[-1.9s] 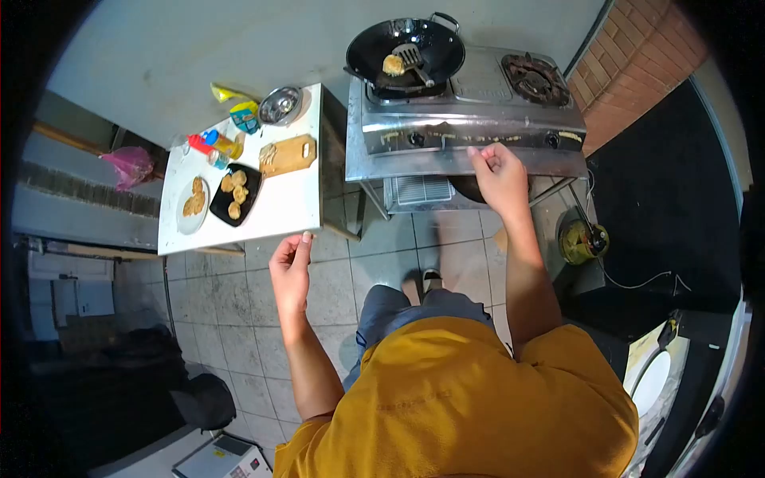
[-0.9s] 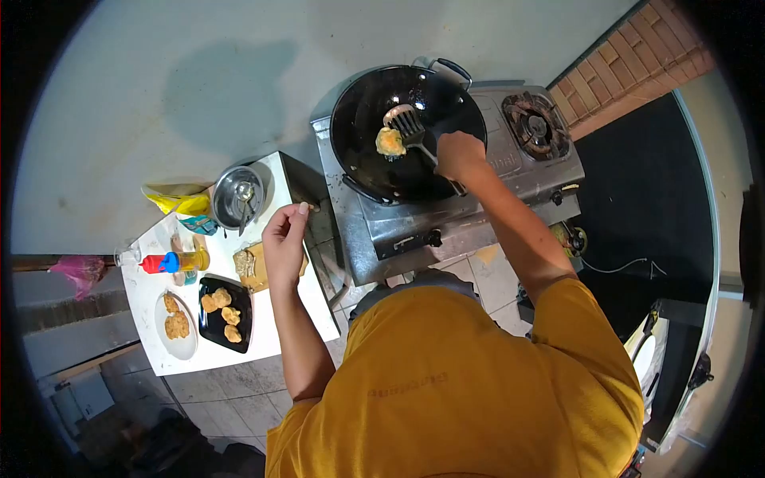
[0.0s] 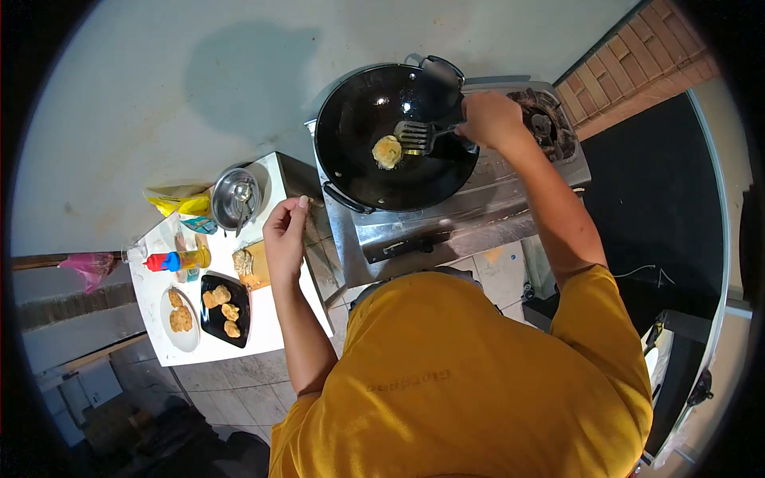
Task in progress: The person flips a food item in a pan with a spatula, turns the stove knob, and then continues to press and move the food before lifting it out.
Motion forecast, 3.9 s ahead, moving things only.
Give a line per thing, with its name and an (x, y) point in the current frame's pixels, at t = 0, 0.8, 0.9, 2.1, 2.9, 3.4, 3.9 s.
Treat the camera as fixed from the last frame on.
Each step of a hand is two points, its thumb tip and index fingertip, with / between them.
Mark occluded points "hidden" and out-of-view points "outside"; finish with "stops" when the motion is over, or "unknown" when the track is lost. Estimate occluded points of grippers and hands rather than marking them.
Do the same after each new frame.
slotted metal spatula: (430, 135) (424, 128) (422, 132) (420, 127) (425, 120) (439, 118) (426, 114)
left hand: (303, 201)/(307, 203) (327, 200)/(328, 209) (329, 200)/(332, 209) (307, 207)/(310, 214) (322, 206)/(323, 212) (320, 212)/(323, 218) (322, 216)/(324, 222)
right hand: (470, 130)/(475, 118) (433, 93)/(442, 94) (435, 92)/(444, 93) (422, 96)/(433, 93) (427, 92)/(435, 88) (438, 85)/(447, 77) (426, 75)/(434, 73)

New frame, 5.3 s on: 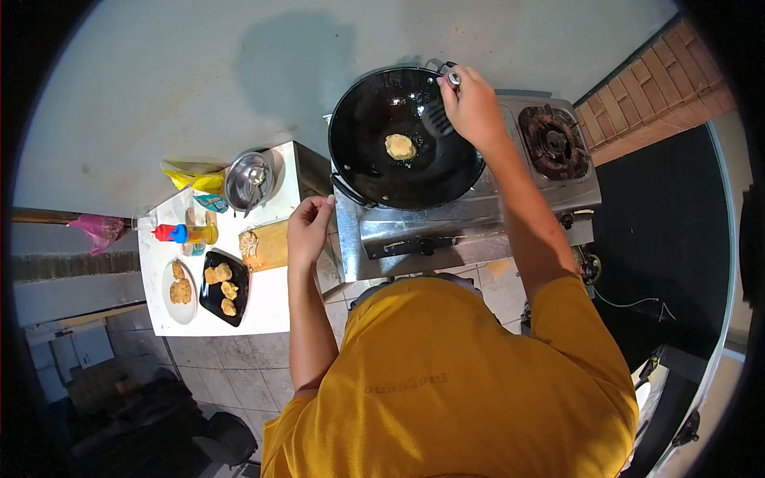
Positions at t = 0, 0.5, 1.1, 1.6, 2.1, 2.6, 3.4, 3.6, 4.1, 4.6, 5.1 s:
slotted metal spatula: (441, 112) (434, 128) (429, 123) (447, 118) (438, 121) (431, 117) (435, 120) (436, 123) (437, 123) stops
golden fried patty: (400, 147) (398, 148) (386, 157) (408, 148) (408, 148) (402, 150) stops
right hand: (441, 81)/(450, 75) (441, 84)/(451, 86) (448, 75)/(456, 79) (464, 74)/(473, 79) (441, 81)/(450, 77) (431, 81)/(440, 73) (437, 80)/(446, 74) (439, 80)/(448, 77) (444, 79)/(453, 78) (445, 76)/(454, 74) (448, 77)/(458, 78)

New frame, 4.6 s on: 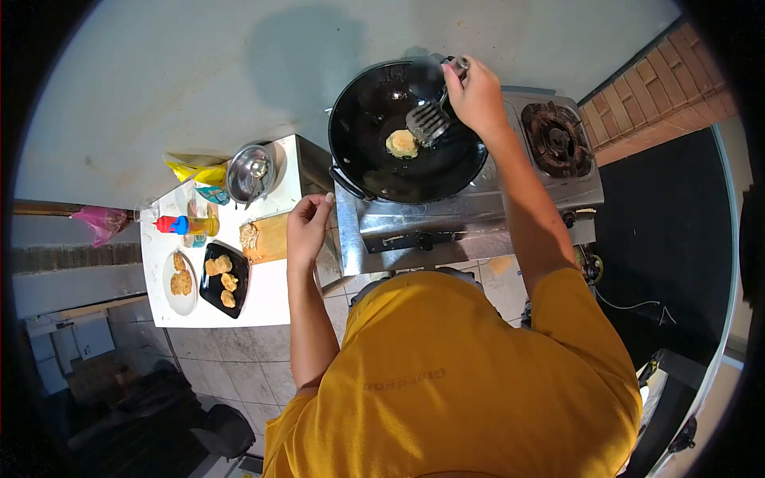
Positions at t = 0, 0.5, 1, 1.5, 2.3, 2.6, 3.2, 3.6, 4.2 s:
slotted metal spatula: (438, 111) (440, 111) (441, 117) (435, 119) (441, 123) (417, 103) (421, 99) (440, 121) (440, 120)
golden fried patty: (402, 143) (402, 143) (402, 143) (400, 147) (405, 142) (386, 131) (399, 150) stops
right hand: (444, 69)/(454, 68) (448, 71)/(459, 72) (449, 70)/(458, 69) (443, 73)/(451, 73) (449, 70)/(459, 70) (422, 67)/(432, 65) (429, 68)/(438, 66) (444, 70)/(451, 64) (439, 74)/(447, 67)

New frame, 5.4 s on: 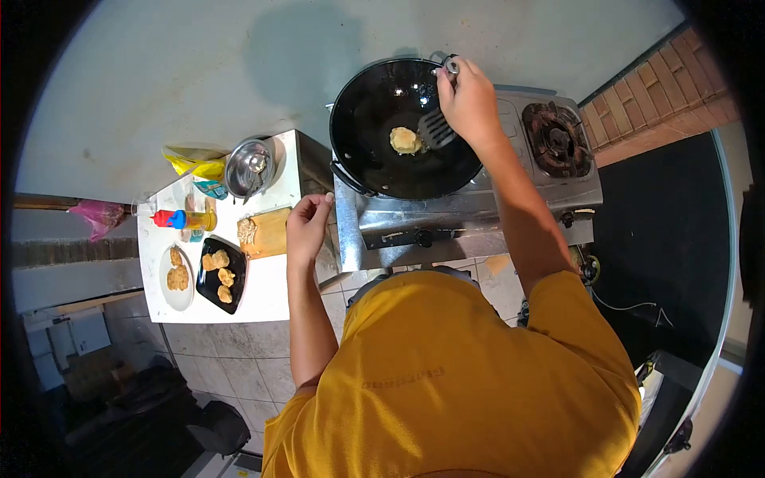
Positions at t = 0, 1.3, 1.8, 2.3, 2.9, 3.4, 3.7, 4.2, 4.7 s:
left hand: (330, 197)/(332, 203) (337, 186)/(339, 194) (341, 177)/(343, 191) stops

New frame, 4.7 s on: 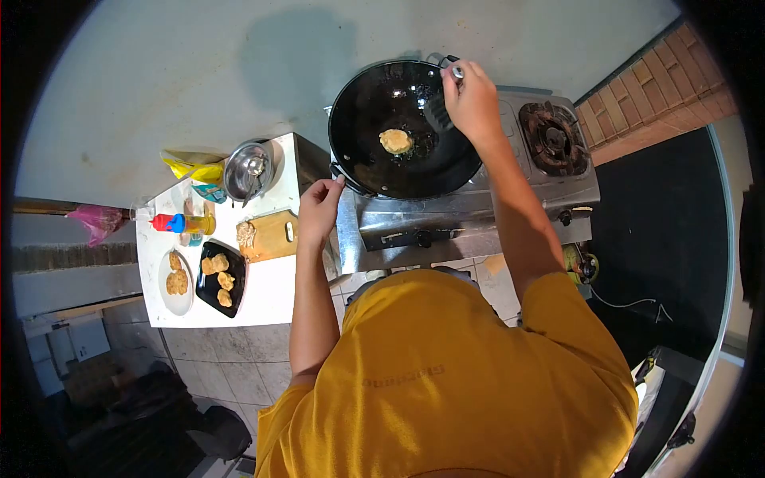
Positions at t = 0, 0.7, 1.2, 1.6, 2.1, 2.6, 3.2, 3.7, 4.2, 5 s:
slotted metal spatula: (441, 109) (438, 104) (435, 108) (438, 117) (438, 112) (437, 108) (428, 116) (413, 121) (428, 110) (401, 101)
golden fried patty: (396, 141) (396, 141) (396, 141) (396, 141) (396, 141) (396, 141) (386, 148) (383, 153) (401, 139) (395, 142)
right hand: (445, 71)/(454, 72) (446, 71)/(454, 70) (442, 75)/(449, 74) (443, 72)/(451, 71) (441, 73)/(449, 70) (440, 77)/(447, 72) (450, 67)/(457, 71) (433, 69)/(442, 74) (437, 73)/(445, 74) (407, 74)/(415, 71)

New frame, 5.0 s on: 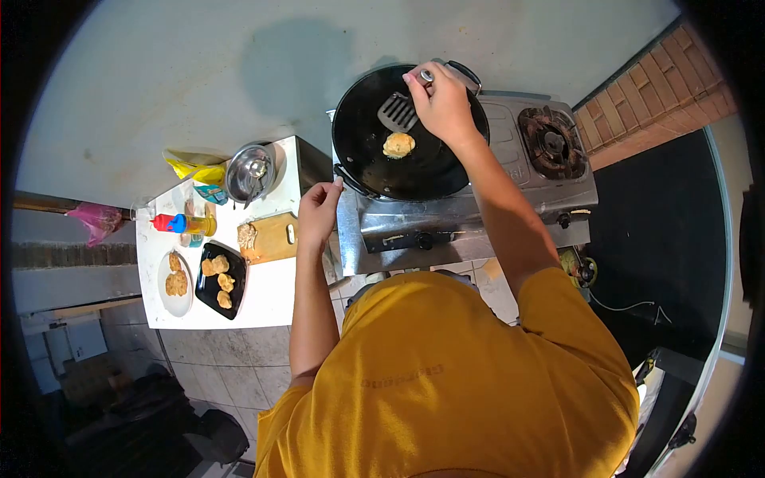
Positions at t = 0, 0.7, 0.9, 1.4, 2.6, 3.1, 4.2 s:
slotted metal spatula: (405, 104) (427, 111) (446, 122) (436, 130) (434, 120) (446, 119) (447, 122)
right hand: (411, 78)/(418, 75) (435, 78)/(442, 77) (445, 78)/(452, 74) (440, 84)/(447, 77) (446, 87)/(456, 89) (455, 86)/(462, 86) (446, 83)/(452, 79)

